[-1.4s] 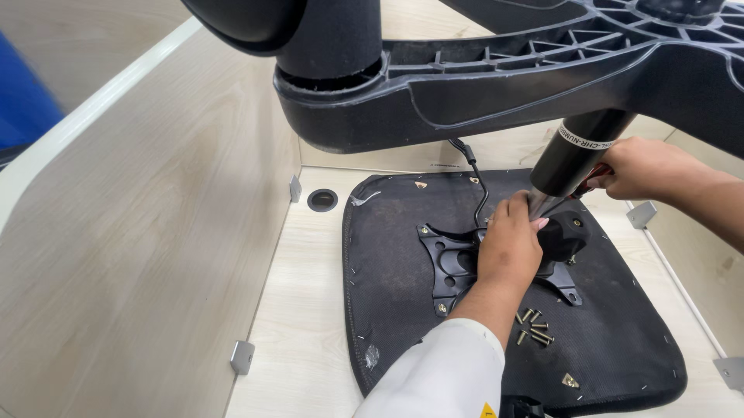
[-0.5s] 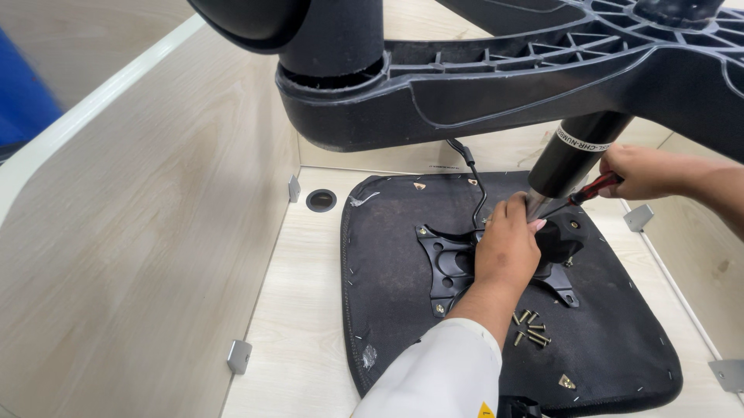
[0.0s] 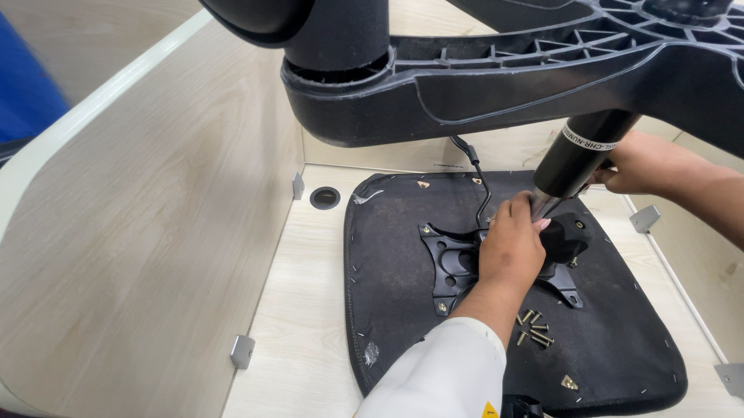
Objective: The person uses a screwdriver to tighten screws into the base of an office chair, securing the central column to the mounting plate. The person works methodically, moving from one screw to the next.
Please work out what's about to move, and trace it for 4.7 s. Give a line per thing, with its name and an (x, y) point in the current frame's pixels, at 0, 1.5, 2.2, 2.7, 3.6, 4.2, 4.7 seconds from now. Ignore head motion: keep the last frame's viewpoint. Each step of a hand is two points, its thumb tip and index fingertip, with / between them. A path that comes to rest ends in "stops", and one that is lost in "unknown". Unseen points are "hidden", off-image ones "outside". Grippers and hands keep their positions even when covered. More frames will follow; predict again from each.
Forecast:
right hand: (593, 181)/(571, 155) (607, 169)/(594, 163) (574, 171)/(576, 156) (599, 180)/(591, 163) (572, 166)/(558, 144) (573, 184)/(566, 150) (595, 173)/(593, 165)

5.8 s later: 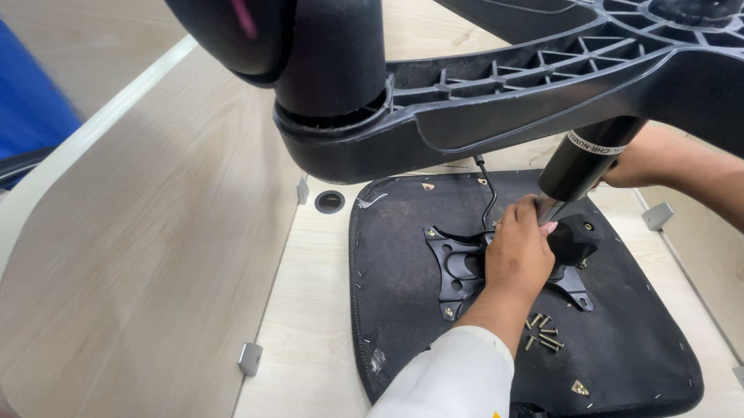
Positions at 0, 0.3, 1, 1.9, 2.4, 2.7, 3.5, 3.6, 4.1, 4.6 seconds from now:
screwdriver with red and black handle: (595, 187) (591, 190) (584, 194) (578, 195) (577, 195) (581, 192) stops
right hand: (587, 176)/(577, 164) (577, 188)/(575, 176) (597, 191)/(594, 181) (567, 194)/(566, 179) (566, 196)/(562, 180) (591, 199)/(596, 185) (576, 205)/(565, 181) (568, 206)/(559, 173) (571, 197)/(571, 169) (579, 193)/(574, 175)

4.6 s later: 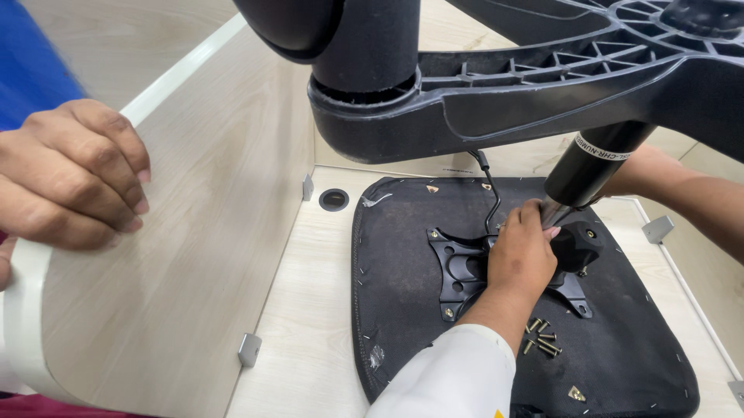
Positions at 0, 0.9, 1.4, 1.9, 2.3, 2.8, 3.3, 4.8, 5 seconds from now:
right hand: (587, 199)/(582, 180) (597, 191)/(590, 190) (599, 184)/(589, 181) (580, 201)/(568, 183) (582, 185)/(585, 187) (590, 208)/(583, 188) (568, 202)/(577, 196) (570, 204)/(570, 178) (576, 208)/(574, 179)

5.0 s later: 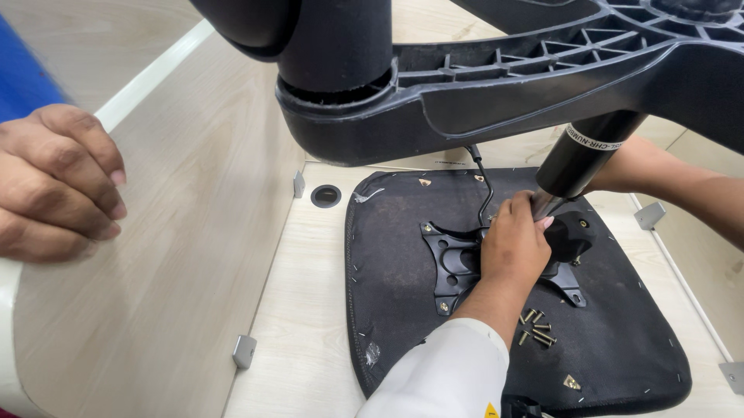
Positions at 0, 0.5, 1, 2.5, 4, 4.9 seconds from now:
screwdriver with red and black handle: (582, 192) (591, 186) (592, 185) (595, 189) (600, 185) (597, 193)
right hand: (573, 196)/(571, 167) (575, 175)/(591, 178) (587, 190)/(577, 181) (597, 201)/(588, 181) (606, 195)/(591, 178) (603, 207)/(584, 184)

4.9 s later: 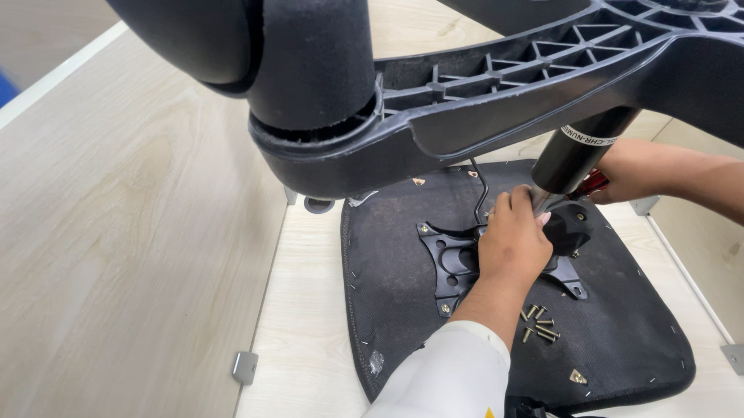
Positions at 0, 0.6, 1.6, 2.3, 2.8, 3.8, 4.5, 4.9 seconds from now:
screwdriver with red and black handle: (587, 186) (586, 180) hidden (588, 183) (584, 186) (583, 181) (574, 197) (583, 190)
right hand: (594, 199)/(573, 177) (574, 190)/(568, 177) (562, 183)/(563, 179) (585, 202)/(570, 187) (581, 196)/(572, 185) (570, 198)/(567, 175) (572, 198)/(582, 185) (589, 201)/(571, 186)

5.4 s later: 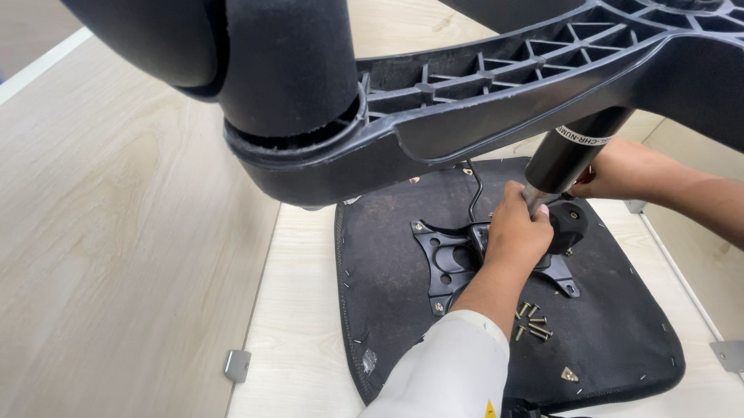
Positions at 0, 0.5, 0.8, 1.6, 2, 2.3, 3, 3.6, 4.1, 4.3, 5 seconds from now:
screwdriver with red and black handle: (582, 178) (574, 191) (581, 200) (566, 292) (542, 287) (526, 284) (489, 258) (495, 264) (496, 266) (513, 260) (570, 266)
left hand: (542, 209)/(530, 200) (545, 207)/(528, 196) (546, 215)/(527, 198) (538, 263)/(525, 275) (557, 294)/(544, 289) (541, 299)/(521, 300) (496, 269)/(488, 276) (500, 273)/(491, 283) (508, 272)/(491, 288) (528, 258)/(514, 277) (574, 260)/(570, 249)
right hand: (575, 194)/(571, 178) (569, 186)/(575, 181) (586, 194)/(602, 208) (544, 312)/(541, 296) (562, 301)/(549, 304) (585, 241)/(577, 243) (531, 216)/(525, 214) (541, 212)/(537, 211) (540, 215)/(534, 215) (579, 215)/(579, 211) (596, 297)/(582, 273)

